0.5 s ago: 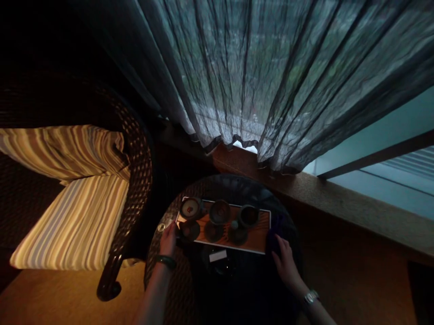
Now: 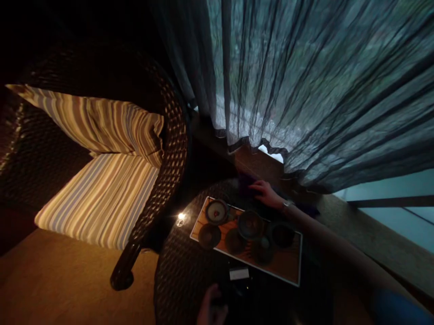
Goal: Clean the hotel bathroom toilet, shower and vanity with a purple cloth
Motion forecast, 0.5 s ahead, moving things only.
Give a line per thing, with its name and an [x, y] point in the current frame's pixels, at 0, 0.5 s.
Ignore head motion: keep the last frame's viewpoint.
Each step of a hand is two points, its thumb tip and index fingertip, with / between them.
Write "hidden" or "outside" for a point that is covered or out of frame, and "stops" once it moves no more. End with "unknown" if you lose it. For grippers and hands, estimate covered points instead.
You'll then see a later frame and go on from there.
purple cloth: [247, 183] [253, 198]
left hand: [222, 301]/[214, 285] [228, 286]/[227, 272]
right hand: [255, 198]/[247, 189] [274, 203]/[262, 205]

